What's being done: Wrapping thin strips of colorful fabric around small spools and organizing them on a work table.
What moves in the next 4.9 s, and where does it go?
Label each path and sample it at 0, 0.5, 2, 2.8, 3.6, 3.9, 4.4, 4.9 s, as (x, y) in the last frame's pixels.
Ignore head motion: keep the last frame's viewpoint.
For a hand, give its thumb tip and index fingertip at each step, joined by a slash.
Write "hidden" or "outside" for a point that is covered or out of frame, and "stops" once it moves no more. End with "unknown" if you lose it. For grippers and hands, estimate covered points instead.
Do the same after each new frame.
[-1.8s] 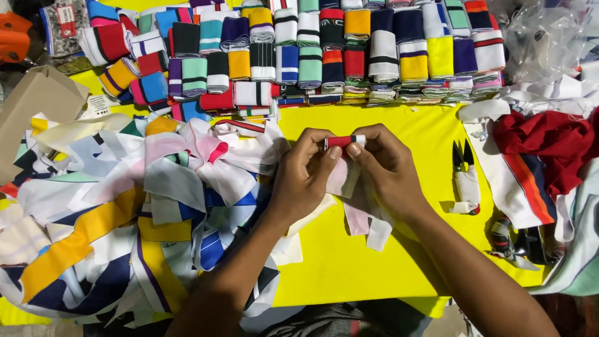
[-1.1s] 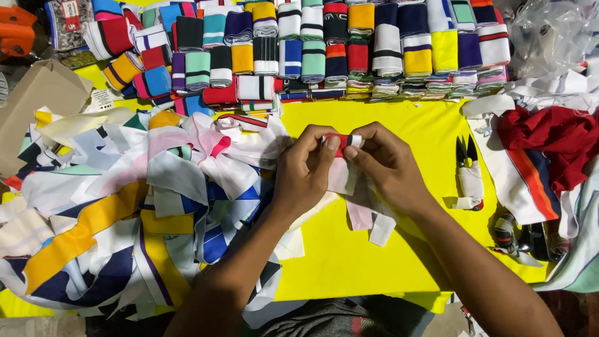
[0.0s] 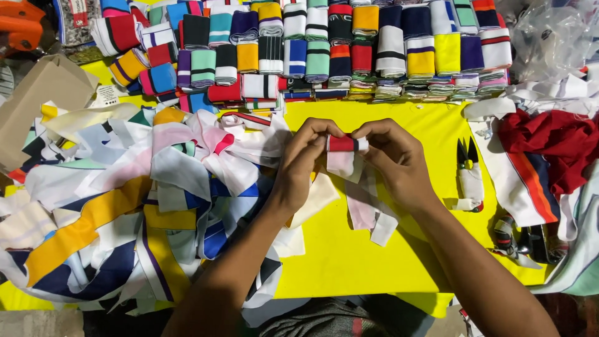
left hand: (324, 141)/(336, 134) (343, 149)/(338, 133) (344, 149)/(345, 140) (337, 147)/(340, 138) (339, 144)/(336, 134) stops
right hand: (364, 148)/(357, 135) (355, 149)/(347, 138) (360, 149)/(360, 136) (366, 150)/(357, 132) (355, 142)/(343, 137) (355, 145)/(345, 138) stops

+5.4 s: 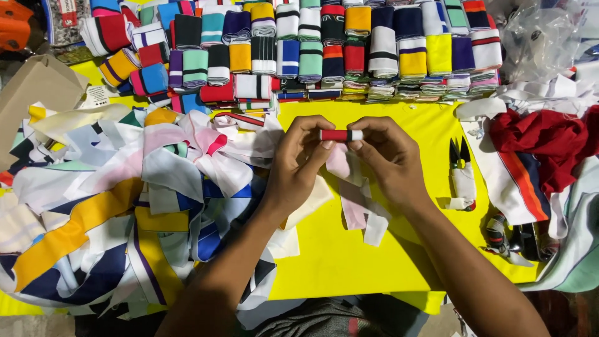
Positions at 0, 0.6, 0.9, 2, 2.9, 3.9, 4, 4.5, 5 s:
left hand: (328, 146)/(330, 131) (333, 151)/(333, 141) (331, 148)/(330, 140) (329, 145)/(331, 137) (339, 148)/(340, 146) (333, 147)/(338, 130) (325, 143)/(338, 127) (337, 150)/(337, 118) (332, 144)/(332, 133)
right hand: (355, 144)/(352, 126) (350, 148)/(348, 128) (347, 147)/(340, 135) (351, 146)/(345, 139) (353, 142)/(344, 138) (356, 145)/(352, 129) (359, 146)/(353, 129) (343, 153)/(340, 136) (349, 145)/(347, 124)

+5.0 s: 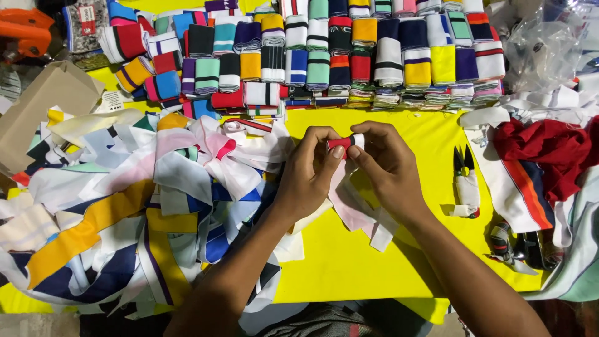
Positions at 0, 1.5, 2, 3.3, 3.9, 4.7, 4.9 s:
left hand: (338, 149)/(338, 139) (336, 150)/(339, 135) (320, 141)/(339, 132) (338, 146)/(338, 141) stops
right hand: (354, 151)/(352, 130) (356, 150)/(349, 137) (361, 148)/(356, 131) (355, 147)/(346, 142) (358, 145)/(352, 139) (358, 148)/(355, 134) (360, 148)/(356, 131)

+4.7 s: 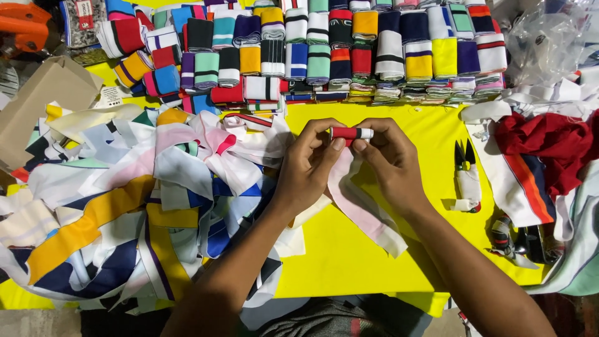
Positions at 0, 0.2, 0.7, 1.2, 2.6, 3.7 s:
right hand: (360, 144)/(357, 130) (361, 144)/(358, 127) (363, 151)/(355, 128) (355, 145)/(358, 118) (361, 148)/(355, 134) (358, 145)/(350, 130)

